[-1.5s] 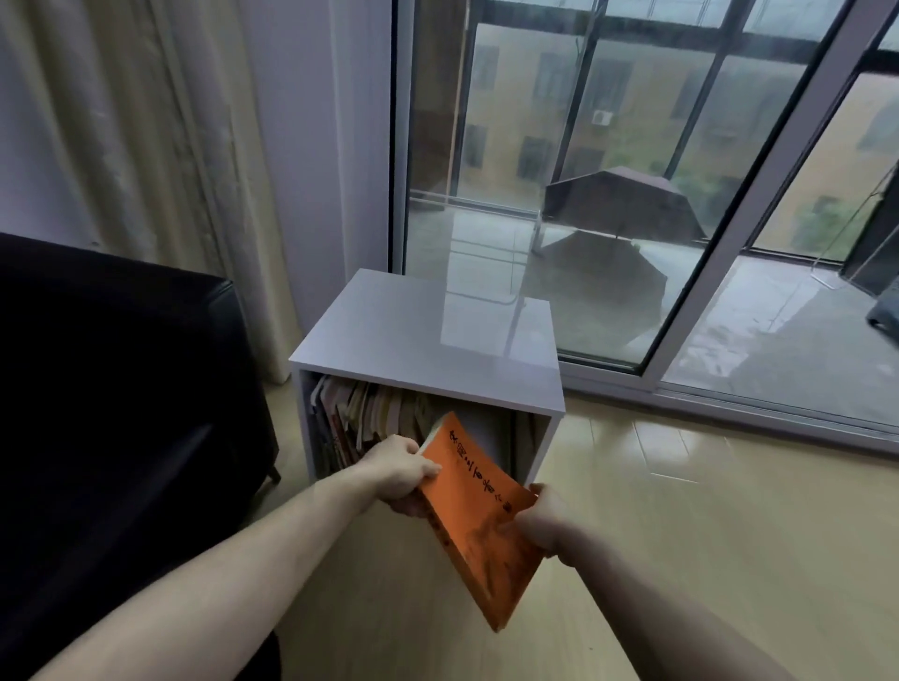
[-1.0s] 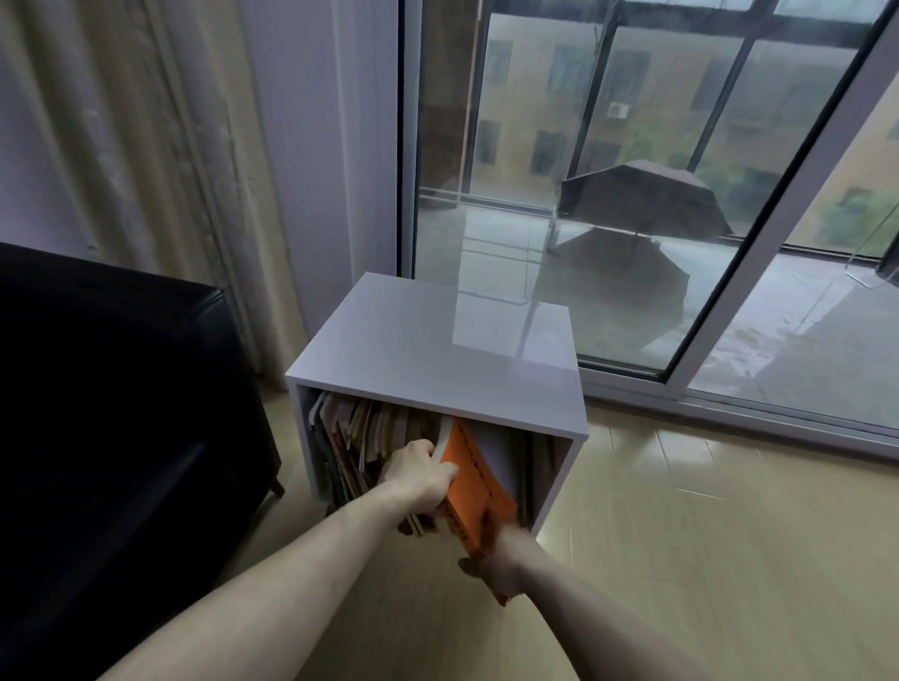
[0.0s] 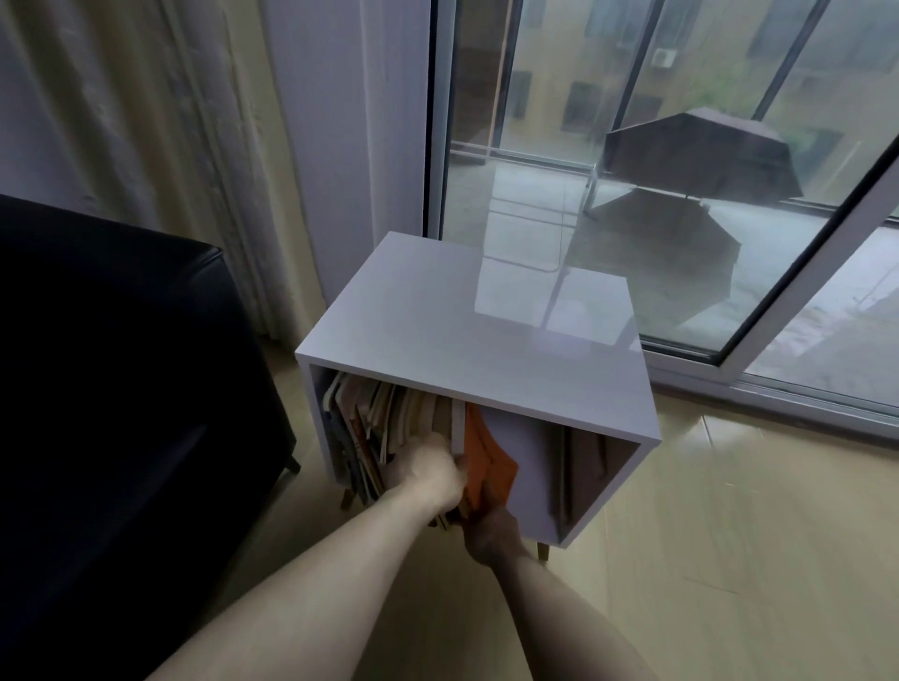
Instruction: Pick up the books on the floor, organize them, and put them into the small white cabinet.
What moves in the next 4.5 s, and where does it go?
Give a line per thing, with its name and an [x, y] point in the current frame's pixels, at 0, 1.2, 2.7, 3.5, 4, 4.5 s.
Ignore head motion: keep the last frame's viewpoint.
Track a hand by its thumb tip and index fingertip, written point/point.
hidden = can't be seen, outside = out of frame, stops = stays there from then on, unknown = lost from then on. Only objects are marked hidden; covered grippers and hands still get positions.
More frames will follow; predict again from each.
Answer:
left hand: [460, 449]/[444, 456] [458, 449]/[463, 408] [483, 463]/[461, 484] [452, 468]/[420, 497] [373, 645]/[366, 636] [348, 611]/[357, 563]
right hand: [465, 517]/[472, 492] [468, 488]/[466, 478] [476, 512]/[487, 482] [494, 541]/[502, 506] [484, 655]/[483, 594] [411, 603]/[408, 553]

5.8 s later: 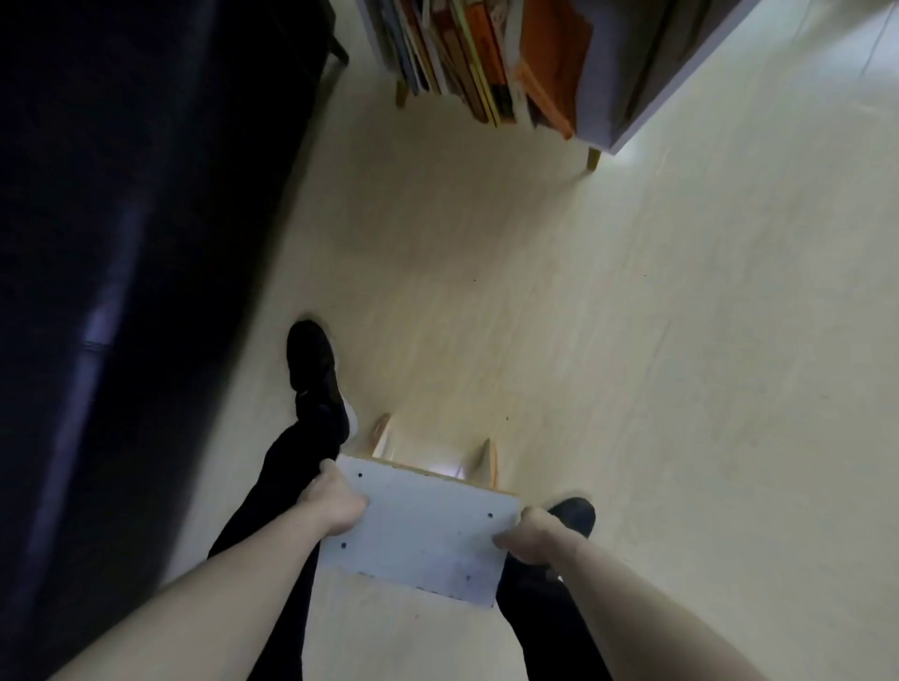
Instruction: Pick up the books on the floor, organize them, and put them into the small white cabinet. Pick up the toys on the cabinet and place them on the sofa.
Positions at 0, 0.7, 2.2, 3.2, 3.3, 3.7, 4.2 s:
small white stool: [419, 531] [473, 298] hidden hidden hidden hidden hidden
left hand: [362, 494]/[329, 474] [387, 270]/[384, 248] unknown
right hand: [505, 541]/[518, 529] [557, 287]/[569, 305] unknown

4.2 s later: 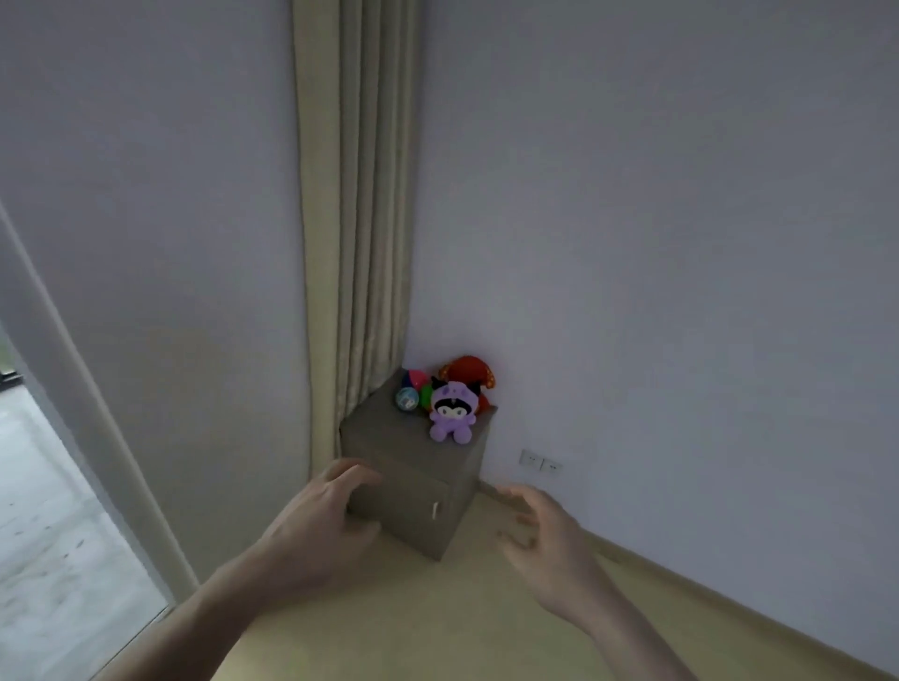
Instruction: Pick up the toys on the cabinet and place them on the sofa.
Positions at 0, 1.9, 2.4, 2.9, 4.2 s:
purple plush toy: [452, 413] hidden [456, 430] [452, 472] outside
red plush toy: [468, 376] [473, 377] [473, 379] [486, 372] outside
right hand: [492, 529]/[496, 485] [490, 367]/[492, 375] [489, 375]/[493, 382] [487, 348]/[486, 360] outside

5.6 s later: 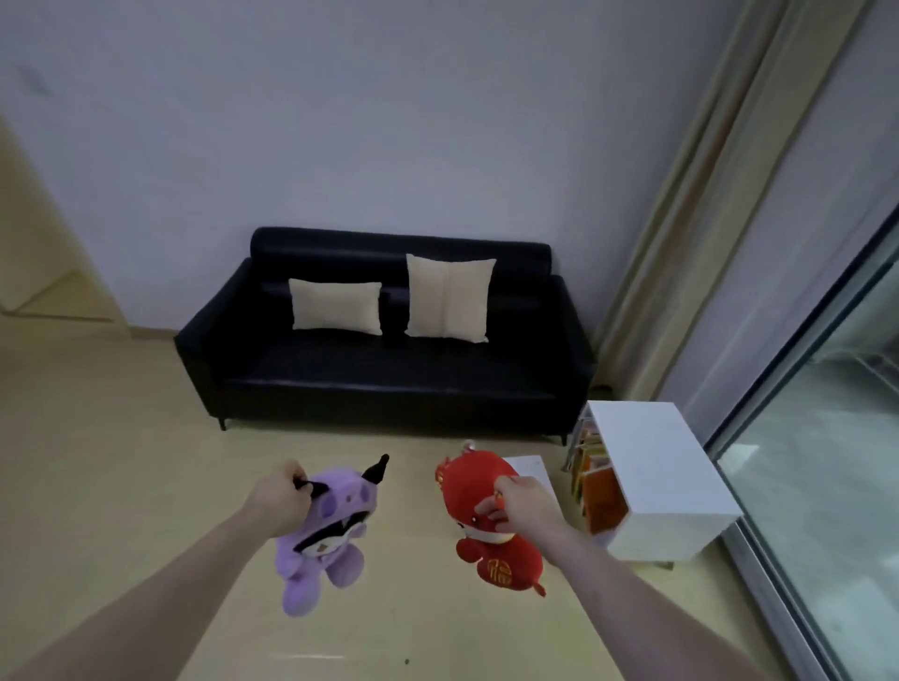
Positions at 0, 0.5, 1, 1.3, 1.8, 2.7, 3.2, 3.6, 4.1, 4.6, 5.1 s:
purple plush toy: [327, 534] [285, 391] [280, 324] [279, 298] [270, 282] [271, 294] [266, 291] [266, 291] hidden hidden hidden
red plush toy: [487, 517] [410, 396] [383, 333] [380, 306] [369, 294] [353, 298] [358, 290] [389, 285] [475, 308] [500, 312] [509, 318]
left hand: [306, 483]/[301, 489] [267, 359]/[265, 361] [265, 300]/[266, 302] [264, 278]/[265, 279] [260, 268]/[260, 268] [255, 285]/[253, 287] [283, 285]/[285, 288] [342, 255]/[345, 260] [408, 249]/[409, 251] [442, 257]/[444, 257] [453, 258]/[456, 258]
right hand: [501, 485]/[481, 502] [412, 347]/[398, 359] [384, 288]/[376, 298] [378, 264]/[367, 275] [367, 255]/[359, 262] [348, 265]/[337, 267] [352, 255]/[344, 259] [386, 244]/[382, 249] [472, 265]/[472, 272] [505, 278]/[510, 287] [516, 287]/[518, 298]

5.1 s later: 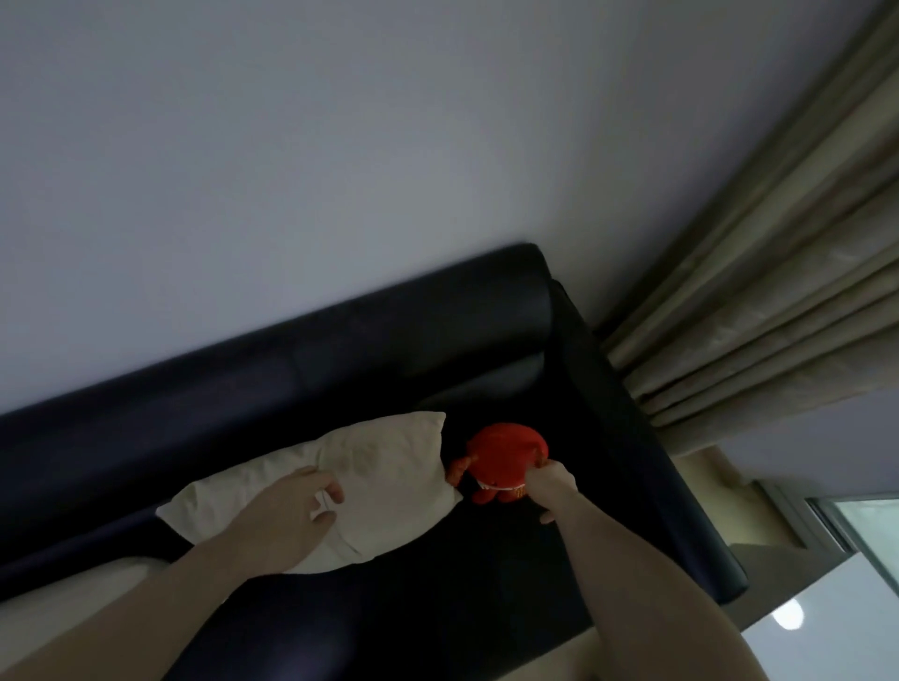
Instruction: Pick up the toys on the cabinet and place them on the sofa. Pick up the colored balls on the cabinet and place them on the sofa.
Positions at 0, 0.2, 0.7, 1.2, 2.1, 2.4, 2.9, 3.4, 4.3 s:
red plush toy: [504, 461] [507, 446] [520, 434] stops
left hand: [331, 509]/[341, 504] [332, 518]/[339, 513] [369, 592]/[377, 578] outside unknown
right hand: [531, 463]/[537, 472] [508, 464]/[515, 473] [518, 585]/[535, 554] outside unknown

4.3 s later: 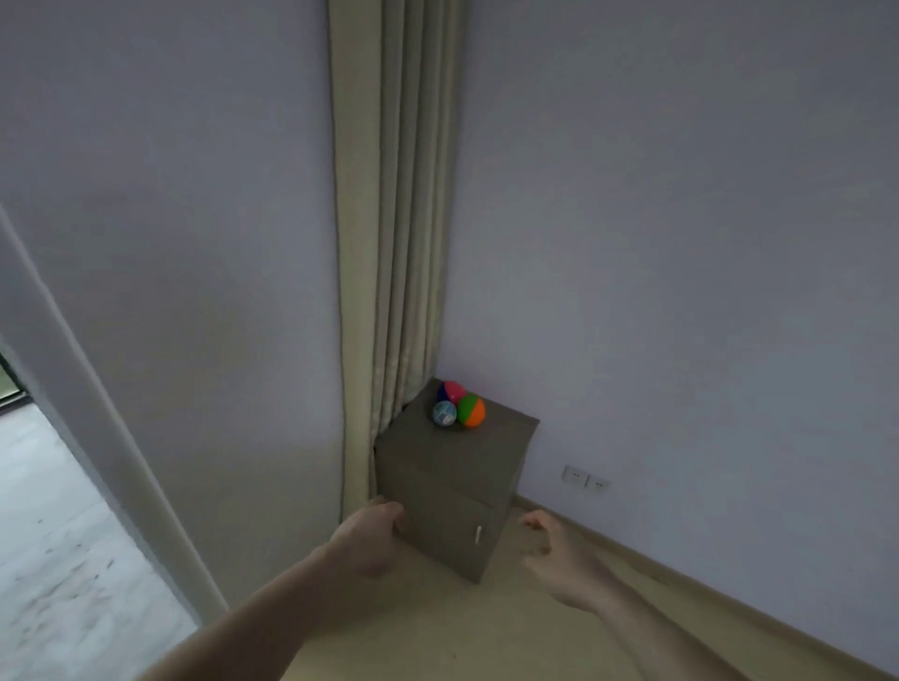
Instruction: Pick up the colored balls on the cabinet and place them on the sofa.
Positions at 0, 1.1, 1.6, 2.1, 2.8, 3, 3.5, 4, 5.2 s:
glass bowl of colored balls: [457, 406] [457, 406] [457, 406] [457, 405] [467, 404] [457, 408] [449, 510] outside hidden
left hand: [386, 542]/[396, 530] [462, 409]/[454, 411] unknown
right hand: [524, 551]/[518, 523] [522, 388]/[523, 384] unknown

